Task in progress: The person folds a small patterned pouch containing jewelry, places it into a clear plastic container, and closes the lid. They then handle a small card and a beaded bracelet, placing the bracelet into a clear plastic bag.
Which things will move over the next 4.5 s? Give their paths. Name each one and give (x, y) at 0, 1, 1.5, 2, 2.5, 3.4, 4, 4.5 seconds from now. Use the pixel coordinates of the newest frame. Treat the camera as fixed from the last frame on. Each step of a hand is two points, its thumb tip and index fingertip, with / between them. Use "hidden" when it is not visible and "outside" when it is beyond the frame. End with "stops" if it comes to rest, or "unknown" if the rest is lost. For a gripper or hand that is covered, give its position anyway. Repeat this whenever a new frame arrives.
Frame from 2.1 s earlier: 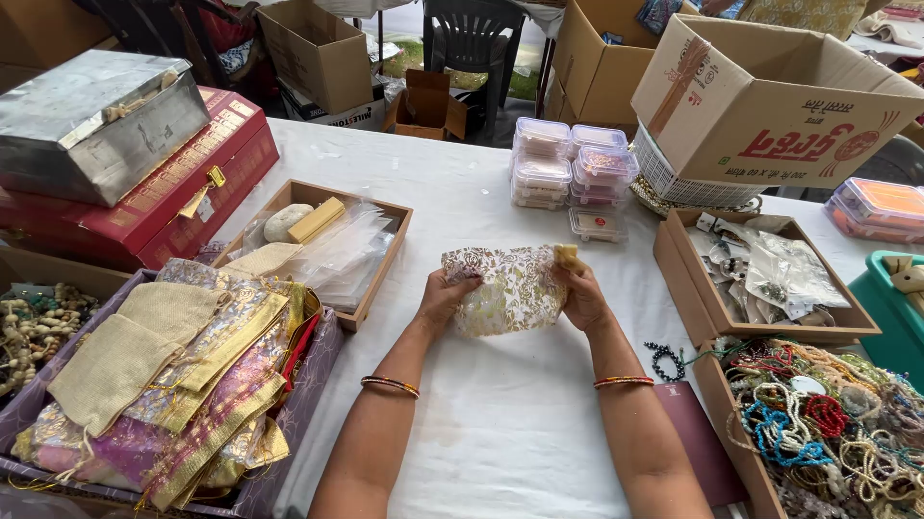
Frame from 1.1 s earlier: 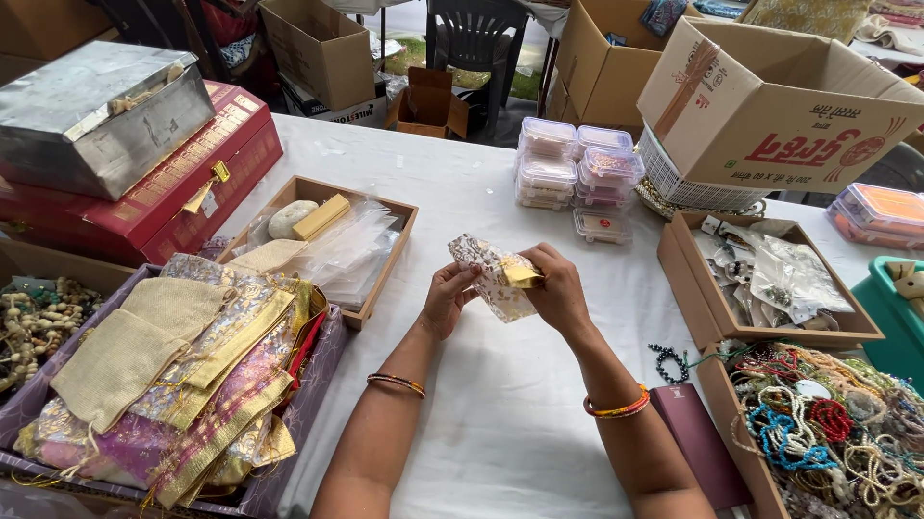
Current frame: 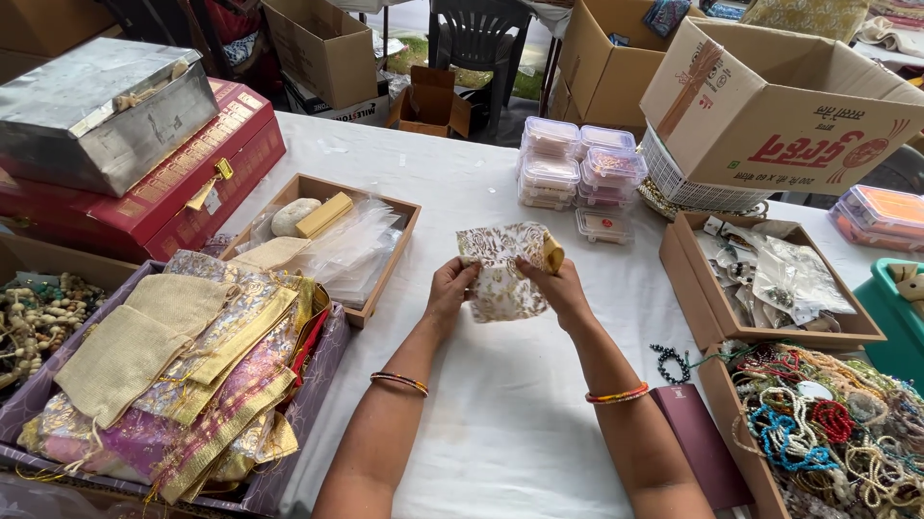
gold-patterned white pouch: (505, 270) (515, 275) (513, 286) (515, 291) (527, 293) (519, 289) (521, 286) (532, 287)
left hand: (476, 265)/(481, 267) (480, 274)/(478, 267) (472, 276)/(475, 272) (467, 276)/(478, 274) (490, 306)/(496, 289) (500, 305)/(490, 299) (508, 314)/(503, 305) (484, 291)/(484, 290)
right hand: (520, 263)/(518, 258) (556, 275)/(552, 266) (559, 275)/(551, 269) (575, 268)/(556, 274) (557, 274)/(575, 242) (548, 285)/(541, 273) (544, 279)/(556, 252) (469, 335)/(495, 300)

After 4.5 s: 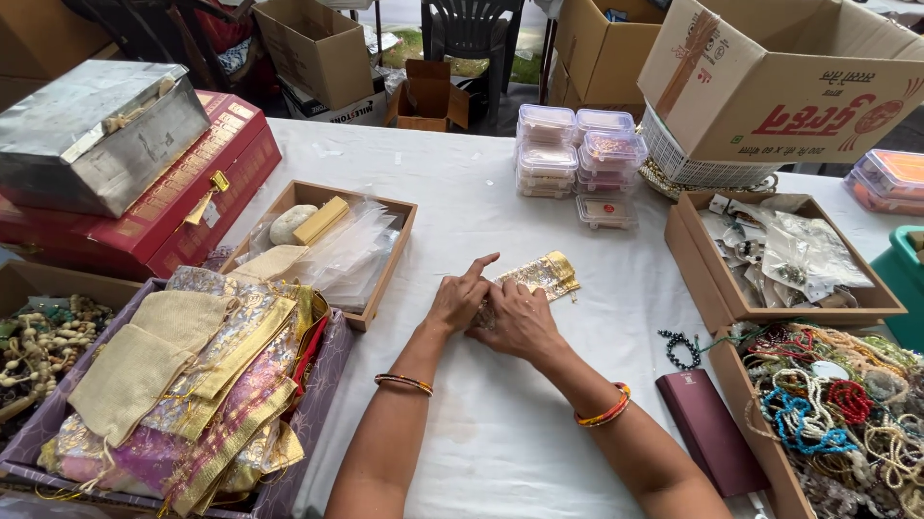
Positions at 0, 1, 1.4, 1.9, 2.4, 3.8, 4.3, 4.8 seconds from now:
gold-patterned white pouch: (531, 281) (500, 265) (501, 277) (500, 276) (500, 297) (502, 295) (503, 287) (509, 270)
left hand: (483, 288)/(483, 287) (482, 274)/(498, 273) (491, 298)/(499, 289) (488, 300)/(499, 277) (489, 301)/(489, 274) (493, 302)/(485, 278) (487, 272)/(485, 266) (509, 298)/(480, 236)
right hand: (470, 334)/(494, 297) (510, 308)/(511, 299) (515, 272)/(534, 259) (503, 251)/(512, 236) (504, 269)/(500, 259) (505, 285)/(516, 269) (515, 266)/(517, 250) (523, 254)/(529, 244)

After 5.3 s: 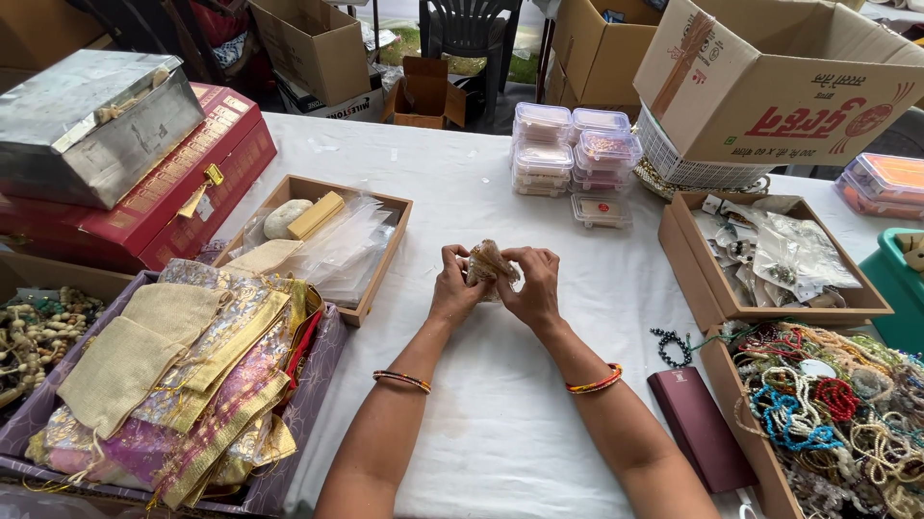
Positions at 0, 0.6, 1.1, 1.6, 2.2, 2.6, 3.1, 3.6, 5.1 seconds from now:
gold-patterned white pouch: (488, 268) (479, 261) (477, 270) (486, 269) (483, 274) (486, 274) (479, 262) (469, 255) (478, 273)
left hand: (495, 275)/(464, 254) (484, 272)/(457, 234) (471, 266)/(468, 238) (477, 263)/(479, 262) (477, 259)/(482, 257) (476, 258)/(480, 261) (467, 257)/(466, 254) (453, 253)/(457, 250) (467, 253)/(472, 260)
right hand: (501, 274)/(504, 257) (491, 279)/(485, 274) (485, 292)/(480, 273) (499, 265)/(500, 256) (492, 267)/(497, 275) (494, 265)/(500, 253) (504, 261)/(504, 247) (493, 272)/(497, 248) (490, 270)/(497, 279)

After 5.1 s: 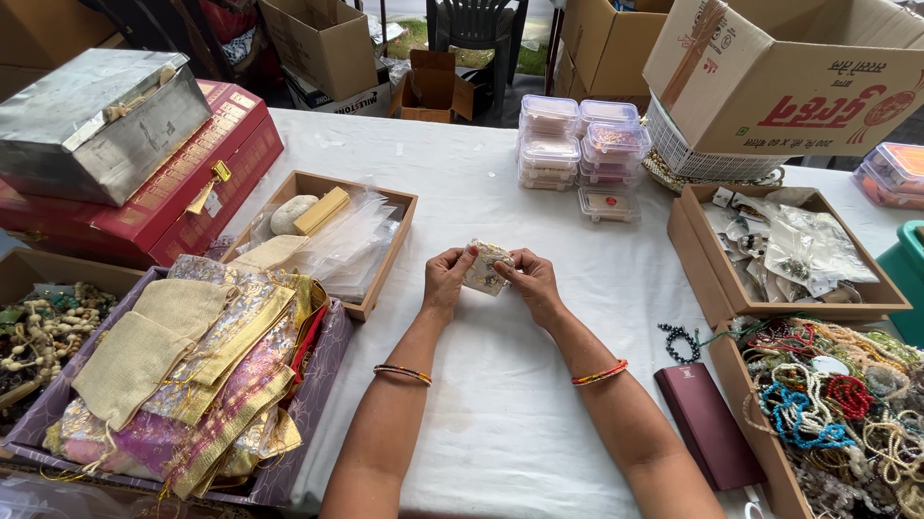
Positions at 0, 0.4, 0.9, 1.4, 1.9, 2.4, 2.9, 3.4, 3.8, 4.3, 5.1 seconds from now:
left hand: (474, 248)/(480, 255) (471, 247)/(480, 253) (481, 259)/(477, 258) (485, 257)/(473, 244) (468, 268)/(476, 270) (489, 287)/(483, 280) (483, 279)/(481, 272) (481, 281)/(483, 279) (486, 290)/(482, 282) (490, 291)/(485, 281) (483, 271)/(485, 268)
right hand: (498, 265)/(505, 274) (498, 266)/(510, 274) (495, 274)/(500, 276) (500, 266)/(505, 269) (502, 284)/(501, 276) (496, 274)/(496, 270) (487, 288)/(490, 273) (497, 283)/(498, 276) (498, 285)/(499, 279) (504, 288)/(501, 283) (505, 272)/(501, 265)

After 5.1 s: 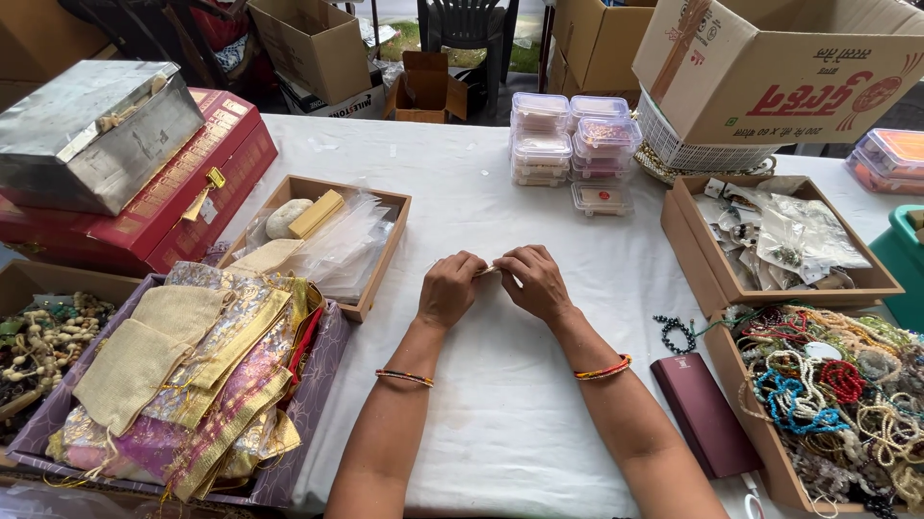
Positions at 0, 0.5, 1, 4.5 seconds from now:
gold-patterned white pouch: (489, 271) (491, 271) (495, 267) (509, 264)
left hand: (478, 269)/(480, 267) (488, 278)/(484, 274) (486, 270)/(489, 263) (226, 371)/(133, 286)
right hand: (501, 270)/(496, 263) (496, 274)/(495, 274) (501, 268)/(501, 266) (525, 253)/(530, 248)

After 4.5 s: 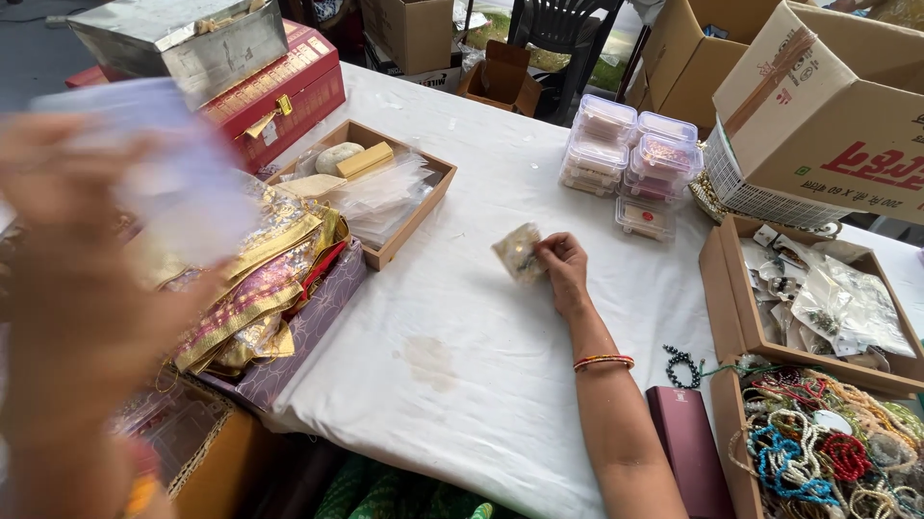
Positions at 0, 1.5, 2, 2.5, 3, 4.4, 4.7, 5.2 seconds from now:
gold-patterned white pouch: (520, 254) (503, 239) (549, 232) (493, 247) (491, 264) stops
clear plastic container with hinged lid: (156, 173) (477, 244) (498, 259) stops
left hand: (223, 257)/(161, 154) (485, 251)/(463, 227) (495, 276)/(477, 227) (498, 295)/(479, 221) (498, 297)/(495, 246) (496, 281)/(487, 261) (486, 269)/(484, 256) (487, 277)/(483, 261)
right hand: (538, 246)/(544, 243) (501, 257)/(512, 243) (555, 234)/(560, 238) (518, 246)/(513, 238) (510, 254)/(506, 240) (505, 277)/(504, 268) (502, 283)/(499, 268) (502, 286)/(528, 221)

